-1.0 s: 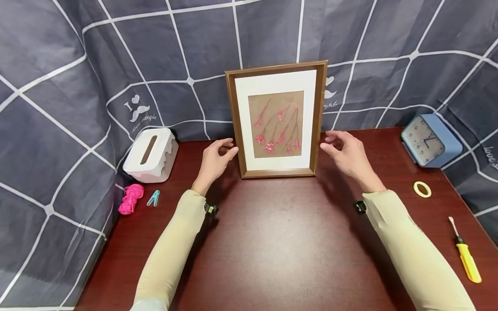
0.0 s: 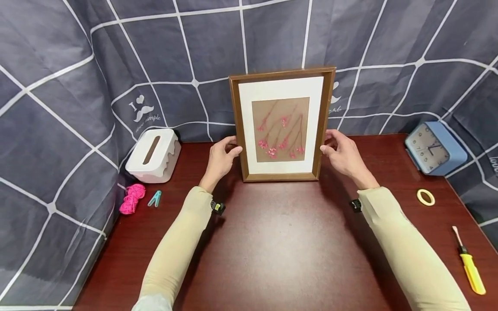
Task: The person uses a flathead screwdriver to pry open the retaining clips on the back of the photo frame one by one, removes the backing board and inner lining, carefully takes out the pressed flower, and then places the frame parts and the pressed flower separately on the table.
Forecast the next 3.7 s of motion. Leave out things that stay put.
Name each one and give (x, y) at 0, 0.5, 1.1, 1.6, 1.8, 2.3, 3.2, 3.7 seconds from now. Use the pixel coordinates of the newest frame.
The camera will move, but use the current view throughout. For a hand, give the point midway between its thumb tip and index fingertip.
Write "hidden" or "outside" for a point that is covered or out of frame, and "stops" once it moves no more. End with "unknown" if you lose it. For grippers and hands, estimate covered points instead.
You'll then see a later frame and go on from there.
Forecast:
wooden photo frame: (281, 128) (283, 136) (285, 152) (290, 204) (289, 215) (287, 221) (286, 216) (286, 215)
left hand: (242, 143) (237, 138) (231, 153) (235, 198) (237, 213) (244, 225) (247, 222) (247, 222)
right hand: (326, 141) (328, 148) (333, 165) unknown

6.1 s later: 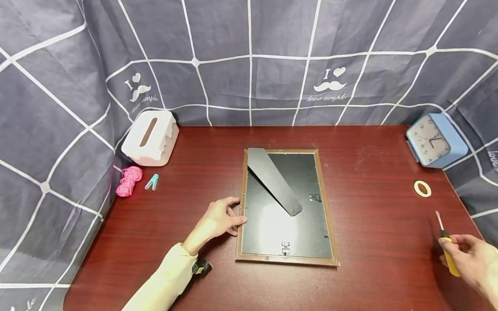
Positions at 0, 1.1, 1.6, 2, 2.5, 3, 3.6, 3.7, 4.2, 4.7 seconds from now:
yellow-handled flathead screwdriver: hidden (308, 205) (276, 209) (270, 209) stops

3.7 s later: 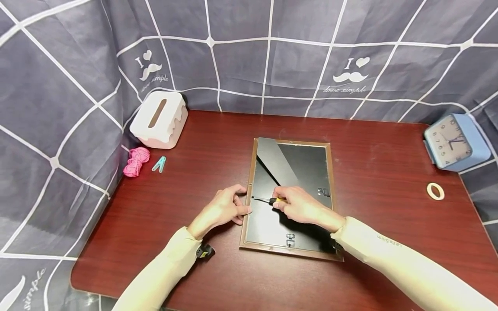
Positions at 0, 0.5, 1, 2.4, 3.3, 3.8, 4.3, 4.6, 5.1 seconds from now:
yellow-handled flathead screwdriver: (279, 202) (278, 202) (280, 200) (269, 183) (279, 199) stops
right hand: (277, 206) (277, 206) (274, 202) (264, 191) (274, 201) stops

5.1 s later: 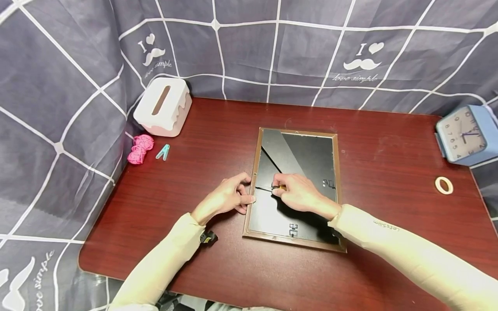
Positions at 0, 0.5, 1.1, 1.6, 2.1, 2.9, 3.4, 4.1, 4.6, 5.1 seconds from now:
wooden photo frame: (296, 186) (296, 186) (297, 186) (297, 186) (298, 188) (300, 193) (310, 195) (318, 205) stops
yellow-handled flathead screwdriver: (282, 189) (282, 191) (290, 192) (307, 199) (315, 198) (322, 193) (323, 188) (306, 178) (294, 177) (291, 178)
left hand: (256, 193) (257, 193) (257, 192) (259, 169) (261, 171) (263, 138) (250, 163) (246, 211) (253, 228) (264, 193)
right hand: (277, 192) (278, 193) (284, 196) (298, 201) (308, 202) (315, 194) (316, 190) (301, 180) (291, 179) (288, 180)

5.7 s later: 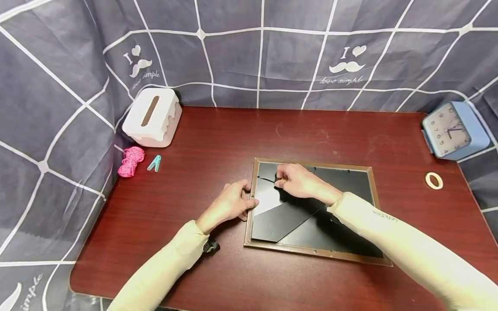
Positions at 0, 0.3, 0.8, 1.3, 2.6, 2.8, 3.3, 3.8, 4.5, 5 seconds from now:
wooden photo frame: (315, 208) (315, 208) (315, 208) (315, 207) (314, 206) (314, 206) (314, 208) (313, 207) (305, 208) (299, 203)
yellow-handled flathead screwdriver: (282, 181) (283, 180) (283, 180) (283, 180) (281, 180) (281, 180) (303, 184) (316, 190) (311, 185) (300, 185)
left hand: (257, 200) (257, 200) (257, 200) (257, 200) (257, 199) (256, 199) (269, 162) (277, 165) (249, 186) (249, 200)
right hand: (281, 183) (282, 182) (281, 182) (281, 183) (278, 182) (278, 182) (296, 188) (309, 193) (304, 187) (295, 189)

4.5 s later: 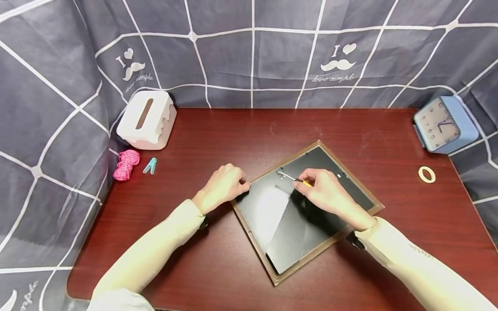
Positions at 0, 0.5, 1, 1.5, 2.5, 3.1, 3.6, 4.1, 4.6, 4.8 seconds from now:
wooden photo frame: (300, 206) (294, 201) (290, 191) stops
yellow-handled flathead screwdriver: (305, 182) (295, 183) (283, 184) (277, 184) (276, 183) (276, 183) (275, 183) (275, 182) (283, 170) (284, 160)
left hand: (245, 185) (245, 200) (251, 207) (252, 199) (251, 199) (251, 199) (252, 199) (252, 199) (249, 185) (250, 173)
right hand: (299, 185) (290, 187) (279, 187) (274, 187) (272, 186) (273, 186) (273, 186) (272, 186) (279, 176) (281, 165)

